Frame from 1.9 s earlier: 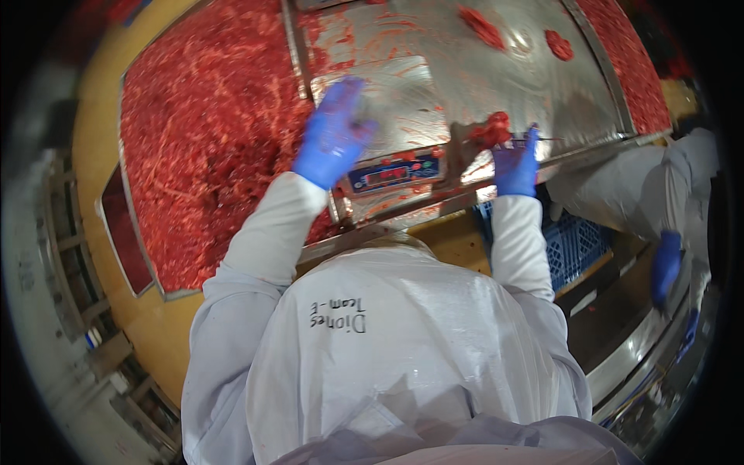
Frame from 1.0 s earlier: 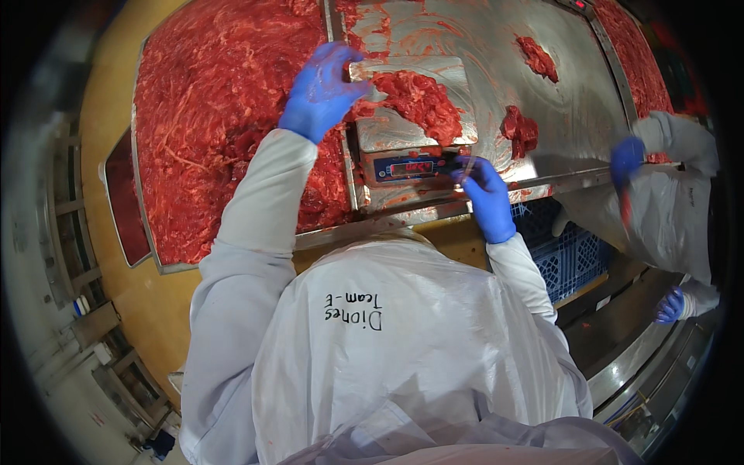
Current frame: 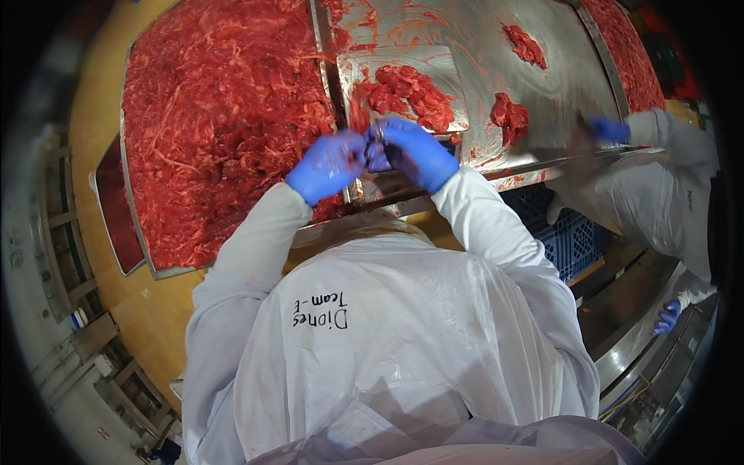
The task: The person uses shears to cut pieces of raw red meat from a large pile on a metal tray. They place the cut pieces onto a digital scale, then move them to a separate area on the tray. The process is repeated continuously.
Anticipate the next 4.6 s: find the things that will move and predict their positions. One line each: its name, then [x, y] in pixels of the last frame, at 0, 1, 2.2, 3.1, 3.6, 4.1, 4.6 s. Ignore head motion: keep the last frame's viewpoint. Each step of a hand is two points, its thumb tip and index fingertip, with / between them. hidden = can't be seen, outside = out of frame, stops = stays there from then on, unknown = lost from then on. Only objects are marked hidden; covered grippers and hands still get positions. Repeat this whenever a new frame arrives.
metal shears: [372, 128] [433, 133] [406, 149] [397, 127] [394, 136] [390, 141] [395, 148]
portion of raw red meat: [409, 96] [396, 88] [397, 94] [396, 92] [397, 94] [395, 94] [404, 93]
fatty strip of meat: hidden hidden hidden [369, 122] [373, 97] [358, 114] [259, 188]
left hand: [355, 164]/[355, 160] [407, 134]/[411, 121] [362, 127]/[363, 120] [358, 168]/[359, 165] [363, 113]/[351, 93] [353, 134]/[347, 129] [263, 194]/[272, 189]
right hand: [380, 128]/[370, 137] [450, 138]/[437, 138] [418, 171]/[415, 167] [399, 142]/[395, 146] [415, 149]/[391, 161] [397, 151]/[392, 154] [413, 173]/[402, 173]

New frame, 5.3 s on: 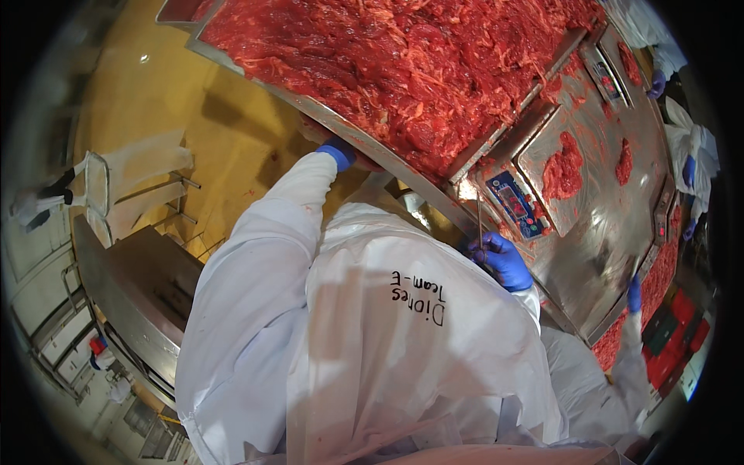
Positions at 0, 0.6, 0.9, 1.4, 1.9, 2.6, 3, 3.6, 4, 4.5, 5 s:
metal shears: [479, 221] [488, 230] [488, 228] [520, 258] [520, 260] [541, 264] [530, 270] [507, 186] [573, 233] [527, 237] [529, 233]
portion of raw red meat: hidden hidden hidden hidden hidden hidden hidden hidden hidden [583, 181] [590, 200]
left hand: [356, 148]/[357, 132] [251, 95]/[245, 92] [356, 83]/[328, 73] [465, 119]/[473, 119] [573, 186]/[576, 179] [530, 168]/[528, 165] [491, 86]/[497, 74] [522, 133]/[549, 111] [401, 94]/[417, 79] [571, 187]/[570, 170] [422, 177]/[425, 173]
right hand: [477, 254]/[474, 245] [476, 260]/[476, 246] [475, 257]/[475, 243] [504, 281]/[503, 268] [501, 279]/[501, 270] [521, 274]/[523, 266] [512, 277]/[516, 269] [507, 195]/[527, 172] [560, 229]/[571, 233] [515, 236]/[534, 237] [514, 235]/[532, 235]

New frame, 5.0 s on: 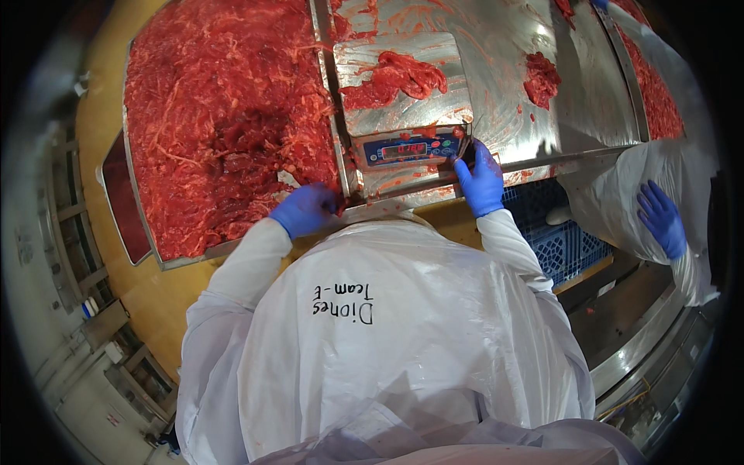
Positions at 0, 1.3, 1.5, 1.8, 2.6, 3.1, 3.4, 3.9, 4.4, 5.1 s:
metal shears: [465, 142] [350, 168] [401, 52] [483, 85] [440, 166] [425, 118] [391, 124] [386, 122] [366, 192] [428, 136]
portion of raw red meat: [395, 79] [395, 79] [439, 43] [491, 29] [491, 29] [491, 29] [491, 29] [491, 29] [491, 29] hidden
left hand: [332, 211]/[334, 205] [329, 101]/[324, 76] [326, 116]/[321, 92] [317, 144]/[310, 113] [396, 97]/[399, 66] [365, 108]/[362, 103] [373, 141]/[369, 136] [356, 158]/[356, 155] [256, 138]/[250, 129] [364, 109]/[363, 107]
right hand: [454, 159]/[471, 139] [368, 173]/[356, 140] [398, 74]/[398, 50] [471, 93]/[476, 87] [435, 185]/[443, 161] [425, 140]/[413, 144] [403, 146]/[393, 153] [386, 125]/[377, 129] [382, 202]/[374, 199] [431, 157]/[420, 157]

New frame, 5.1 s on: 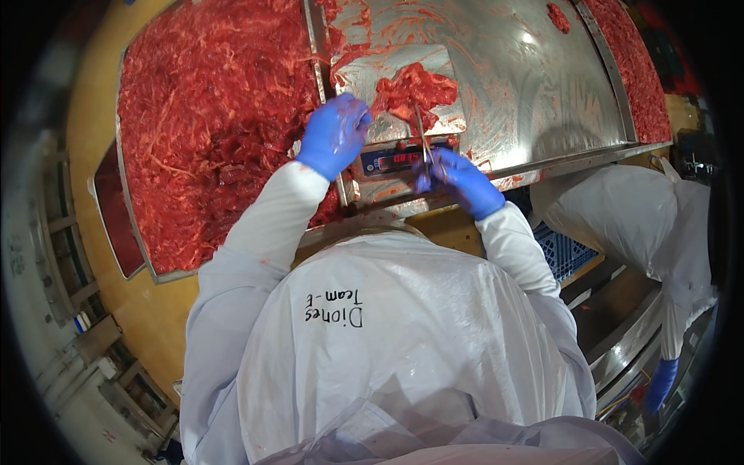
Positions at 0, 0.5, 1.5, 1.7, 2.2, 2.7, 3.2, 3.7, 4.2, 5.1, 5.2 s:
metal shears: [424, 145] [394, 128] [472, 155] [476, 135] [513, 166] [493, 179] [408, 99] [488, 85] [477, 140] [460, 162] [454, 164]
portion of raw red meat: [415, 93] [412, 97] [407, 99] [407, 99] [407, 99] [407, 99] [414, 82] [504, 60] [503, 73] stops
portion of raw red meat: hidden hidden hidden hidden hidden hidden hidden [325, 194] [339, 147] [397, 97] [397, 97]
left hand: [362, 120]/[361, 118] [357, 152]/[357, 147] [261, 127]/[256, 116] [338, 68]/[334, 59] [272, 119]/[258, 110] [225, 122]/[215, 109] [347, 112]/[345, 66] [332, 211]/[323, 179] [343, 176]/[364, 154] [360, 147]/[364, 138] [339, 121]/[343, 108]
right hand: [428, 166]/[417, 166] [401, 142]/[388, 147] [465, 187]/[459, 176] [471, 166]/[466, 153] [501, 187]/[501, 178] [486, 197]/[485, 185] [384, 136]/[378, 114] [474, 91]/[483, 85] [461, 156]/[473, 144] [441, 184]/[452, 158] [438, 189]/[447, 164]

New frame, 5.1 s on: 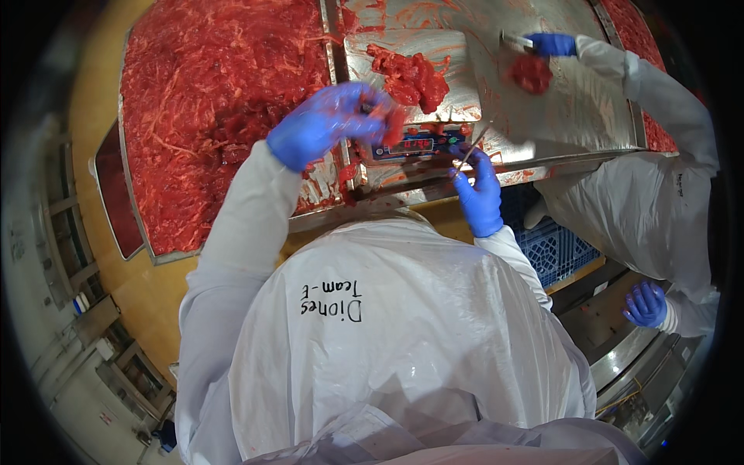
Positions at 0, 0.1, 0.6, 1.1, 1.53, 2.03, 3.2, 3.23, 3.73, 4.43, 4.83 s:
metal shears: [471, 151] [464, 153] [437, 124] [451, 139] [482, 137] [423, 121] [446, 163] [462, 155] [364, 149] [346, 69] [484, 105]
portion of raw red meat: [409, 78] [409, 78] [409, 78] [409, 78] [409, 78] [421, 80] [517, 65] stops
left hand: [369, 129]/[374, 121] [349, 102]/[353, 89] [376, 84]/[383, 43] [347, 186]/[345, 180] [343, 96]/[344, 85] [380, 74]/[385, 65] [289, 133]/[285, 120] [290, 123]/[283, 108] [360, 87]/[359, 50] [262, 117]/[257, 99] [167, 188]/[164, 192]
right hand: [451, 173]/[463, 147] [446, 178]/[457, 152] [439, 142]/[432, 125] [443, 163]/[441, 146] [465, 155]/[466, 139] [423, 155]/[417, 143] [441, 188]/[431, 175] [456, 180]/[448, 167] [377, 158]/[370, 128] [343, 82]/[358, 43] [472, 126]/[488, 106]

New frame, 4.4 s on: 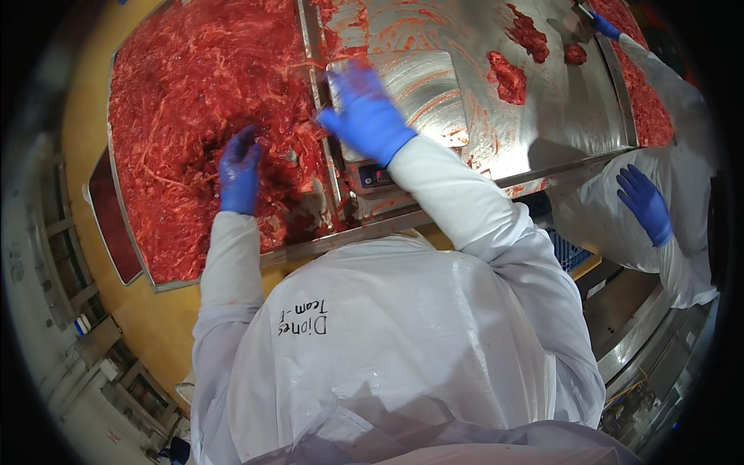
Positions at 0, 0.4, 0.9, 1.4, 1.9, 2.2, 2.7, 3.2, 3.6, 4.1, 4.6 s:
metal shears: [331, 99] [473, 121] [487, 117] [488, 157] [419, 168] [468, 165] [476, 162] [460, 169] [484, 170] [430, 96] [398, 152]
portion of raw red meat: hidden hidden [307, 140] [377, 106] [368, 117] [406, 105] [406, 105] [406, 105] [406, 105] [419, 103] [410, 106]
left hand: [251, 148]/[245, 129] [163, 218]/[160, 220] [303, 163]/[310, 148] [356, 114]/[362, 74] [362, 141]/[370, 126] [319, 143]/[314, 123] [363, 145]/[365, 136] [332, 164]/[329, 154] [313, 116]/[311, 102] [392, 121]/[400, 87] [361, 153]/[357, 147]
right hand: [329, 112]/[342, 70] [462, 143]/[477, 122] [474, 141]/[482, 127] [470, 172]/[478, 159] [412, 195]/[410, 174] [451, 187]/[450, 170] [463, 180]/[461, 164] [450, 191]/[448, 172] [469, 188]/[469, 171] [417, 137]/[412, 122] [404, 169]/[395, 167]

